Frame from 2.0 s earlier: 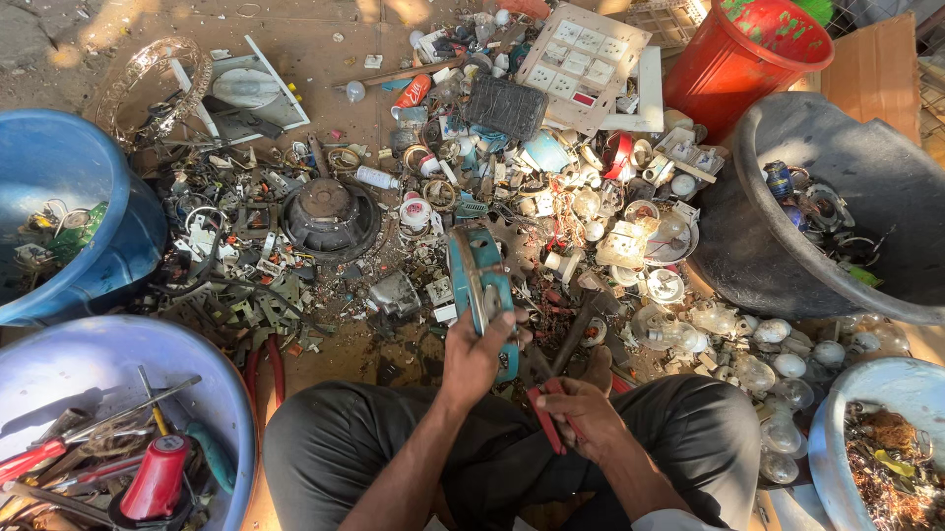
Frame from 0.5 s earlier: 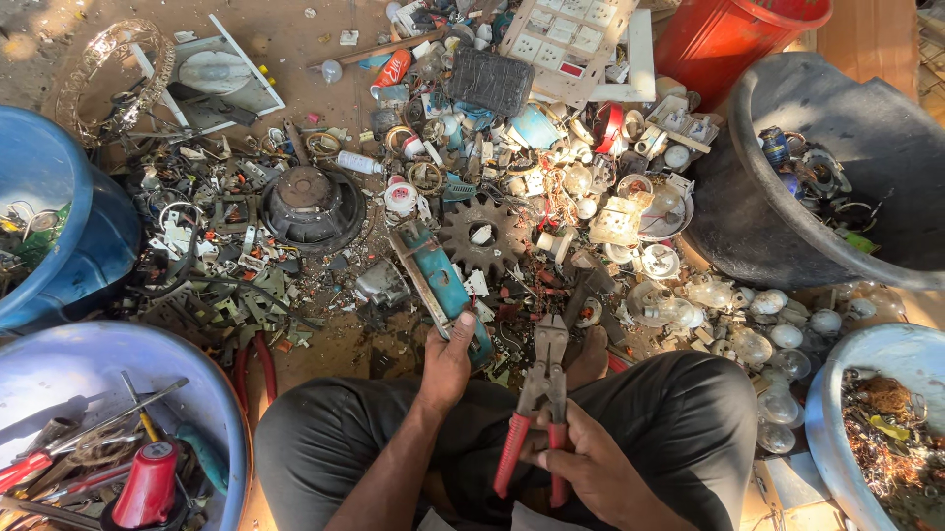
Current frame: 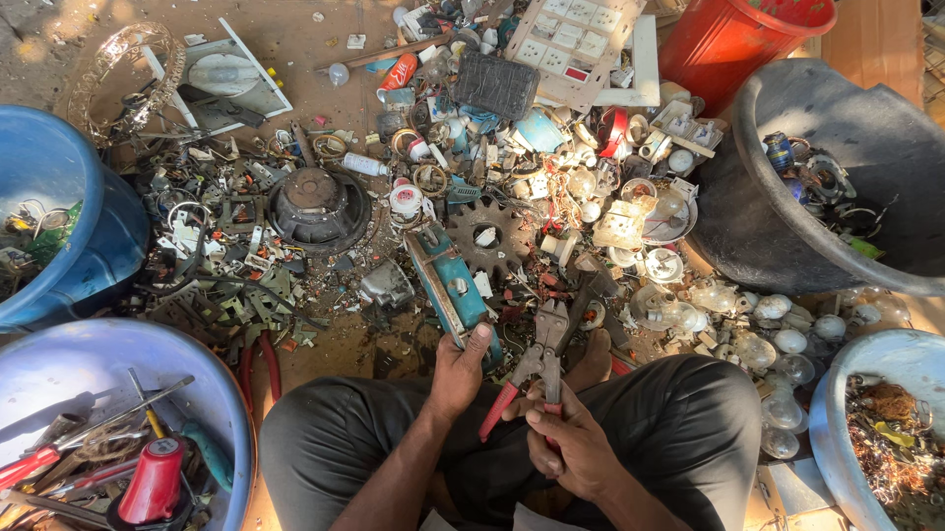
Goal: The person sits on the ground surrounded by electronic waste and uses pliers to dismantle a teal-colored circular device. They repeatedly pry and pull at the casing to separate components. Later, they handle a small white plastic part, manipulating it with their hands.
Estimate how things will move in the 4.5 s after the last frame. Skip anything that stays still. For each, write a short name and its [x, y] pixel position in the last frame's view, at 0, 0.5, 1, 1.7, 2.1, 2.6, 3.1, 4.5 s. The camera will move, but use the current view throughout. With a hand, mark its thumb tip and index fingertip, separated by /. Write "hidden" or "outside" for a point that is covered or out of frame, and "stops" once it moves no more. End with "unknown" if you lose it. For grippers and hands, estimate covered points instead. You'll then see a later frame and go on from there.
teal tambourine ring: [452, 292] [444, 289] [446, 289] [465, 293] [474, 294] [475, 296] [464, 290] [480, 295]
red-handled pliers: [534, 369] [523, 422] [532, 427] [550, 427] [542, 435] [537, 431] [530, 443] [544, 412]
left hand: [484, 328]/[491, 339] [462, 326]/[481, 326] [480, 330]/[490, 342] [499, 342]/[502, 301] [508, 352]/[516, 340] [510, 340]/[515, 334] [485, 325]/[504, 311] [513, 344]/[527, 339]
right hand: [537, 412]/[534, 399] [541, 478]/[530, 456] [546, 481]/[542, 459] [556, 468]/[550, 443] [524, 453]/[536, 472] [526, 462]/[523, 446] [532, 481]/[529, 461] [533, 433]/[546, 449]

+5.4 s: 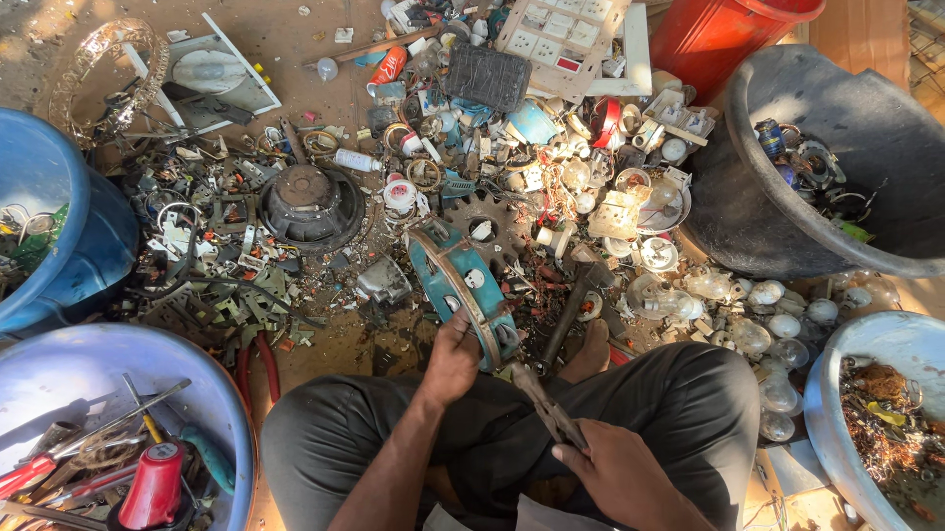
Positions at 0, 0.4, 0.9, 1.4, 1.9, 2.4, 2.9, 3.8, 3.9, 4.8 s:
teal tambourine ring: [462, 292] [448, 301] [439, 314] [436, 300] [422, 302] [445, 292] [457, 294] [471, 296] stops
red-handled pliers: [555, 419] [526, 412] [518, 411] [520, 386] [503, 372] [519, 371] [552, 418] [554, 425] [556, 430] [571, 418]
left hand: [484, 322]/[499, 297] [480, 319]/[484, 312] [457, 312]/[464, 308] [421, 323]/[435, 319] [32, 272]/[105, 286] [480, 318]/[493, 330] [470, 280]/[482, 272] [513, 309]/[511, 295] [517, 311]/[516, 299] [532, 317]/[531, 325]
right hand: [554, 450]/[585, 455] [519, 432]/[536, 438] [510, 425]/[521, 437] [507, 399]/[517, 404] [490, 380]/[491, 384] [509, 382]/[508, 382] [546, 430]/[543, 428] [570, 487]/[550, 458] [571, 488]/[552, 459] [577, 461]/[566, 438]

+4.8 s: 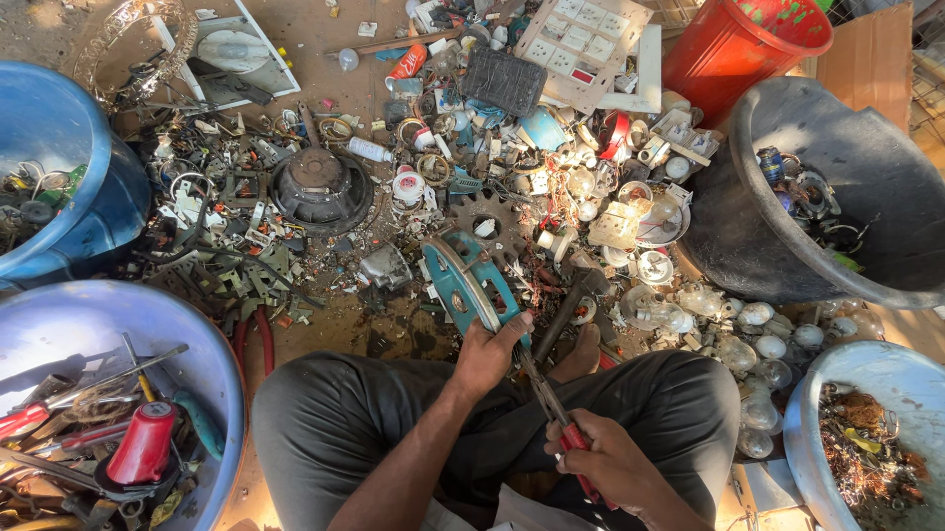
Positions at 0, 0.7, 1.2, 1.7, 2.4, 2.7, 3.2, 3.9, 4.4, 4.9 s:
teal tambourine ring: [472, 292] [469, 293] [471, 294] [470, 294] [471, 293] [472, 292] [471, 290] [455, 310] [425, 336] [429, 338]
red-handled pliers: [558, 416] [543, 407] [547, 411] [544, 423] [555, 409] [553, 404] [548, 390] [542, 405] [509, 389] [502, 390]
left hand: [527, 314]/[525, 322] [521, 311]/[520, 321] [521, 311]/[522, 320] [514, 305]/[514, 298] [519, 311]/[507, 288] [520, 309]/[509, 288] [491, 339]/[503, 325] [458, 313]/[460, 304] [241, 346]/[243, 342] [402, 354]/[383, 312]
right hand: [561, 458]/[552, 436] [535, 429]/[546, 435] [552, 447]/[571, 435] [541, 458]/[555, 464] [549, 438]/[573, 442] [541, 429]/[552, 420] [539, 416]/[543, 423] [528, 424]/[537, 431] [498, 408]/[504, 411] [494, 407]/[496, 409]

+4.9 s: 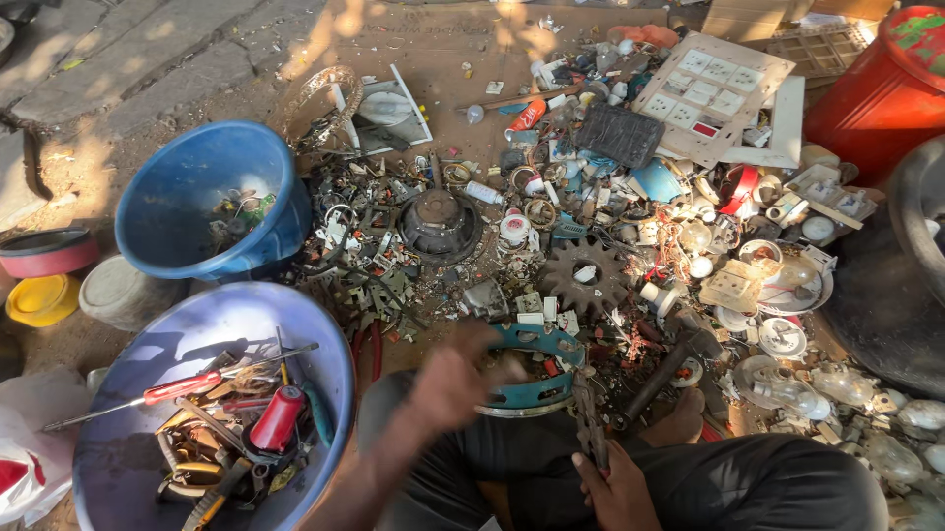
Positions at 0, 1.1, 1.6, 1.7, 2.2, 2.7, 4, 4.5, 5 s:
teal tambourine ring: [524, 369] [541, 359] [540, 356] [542, 354] [549, 359] stops
red-handled pliers: [591, 435] [619, 438] [639, 462] [641, 473] outside [646, 495] [637, 487] [632, 480] [634, 477]
left hand: [498, 373]/[486, 333] [524, 361]/[497, 327] [561, 368]/[566, 376] [561, 370]/[569, 370] [568, 375]/[576, 367] [564, 374]/[575, 367] [565, 376]/[576, 373] [565, 376]/[574, 382] [569, 379]/[573, 394]
right hand: [579, 450]/[581, 454] [601, 446]/[600, 447] [624, 470]/[630, 476] [626, 489]/[630, 490] outside outside/[635, 496] outside/[628, 473] [646, 530]/[630, 462] [647, 524]/[635, 461]

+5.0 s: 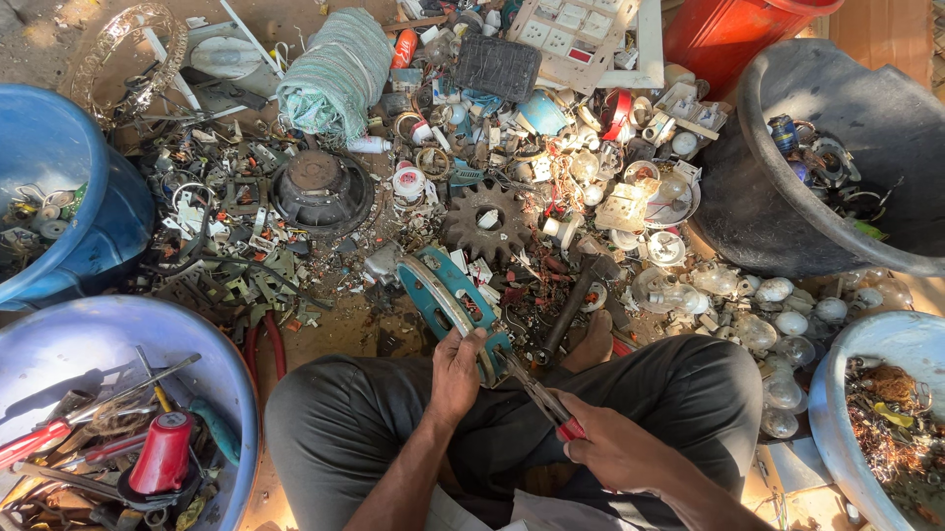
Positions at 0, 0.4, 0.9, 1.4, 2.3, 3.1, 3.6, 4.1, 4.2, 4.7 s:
red-handled pliers: [552, 409] [540, 410] [547, 414] [538, 432] [547, 413] [544, 405] [549, 405] stops
left hand: [477, 331]/[484, 344] [483, 337]/[490, 346] [479, 331]/[490, 329] [486, 321]/[496, 320] [483, 326]/[493, 326] [487, 333]/[495, 327] [498, 361]/[509, 349] [499, 360]/[512, 346] [504, 353]/[515, 342] [488, 354]/[505, 340]
right hand: [570, 449]/[551, 393] [531, 435]/[540, 441] [549, 443]/[571, 442] [545, 464]/[544, 444] [549, 446]/[547, 414] [534, 425]/[546, 432] [545, 433]/[550, 426] [561, 437]/[578, 436] [554, 434]/[566, 427] [554, 434]/[557, 404]

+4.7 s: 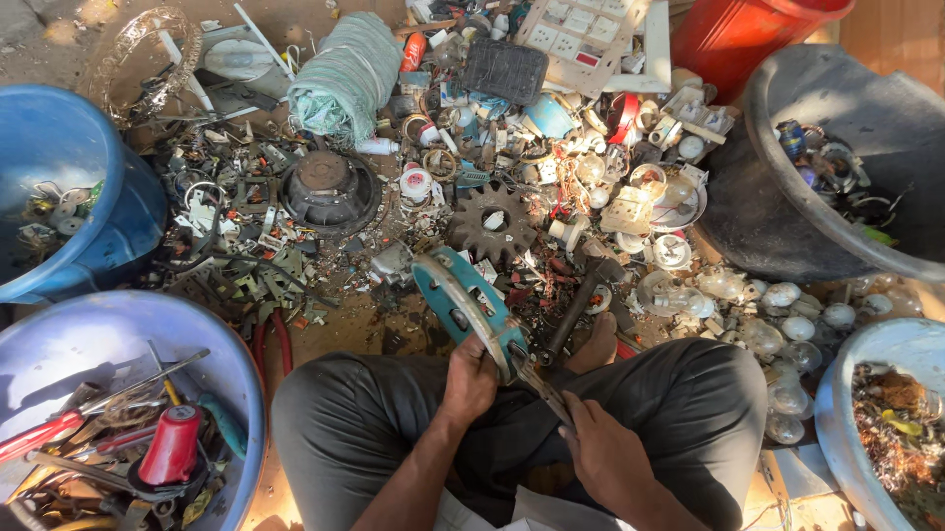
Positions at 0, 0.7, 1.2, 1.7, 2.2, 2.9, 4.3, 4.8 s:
teal tambourine ring: [470, 313] [456, 334] [450, 342] [447, 340] [424, 338] [431, 320] [477, 309] [477, 309]
red-handled pliers: [554, 401] [560, 407] [553, 412] [543, 403] [523, 411] [524, 436] [545, 433] [540, 427]
left hand: [492, 354]/[509, 341] [499, 356]/[499, 337] [476, 417]/[483, 409] [83, 228]/[67, 220] [480, 400]/[477, 383] [425, 311]/[422, 300] [497, 347]/[495, 323] [502, 339]/[505, 327]
right hand: [558, 435]/[561, 405] [553, 439]/[554, 423] [546, 442]/[550, 418] [531, 426]/[538, 410] [516, 440]/[515, 420] [523, 481]/[522, 473] [547, 476]/[551, 443] [526, 449]/[547, 474]

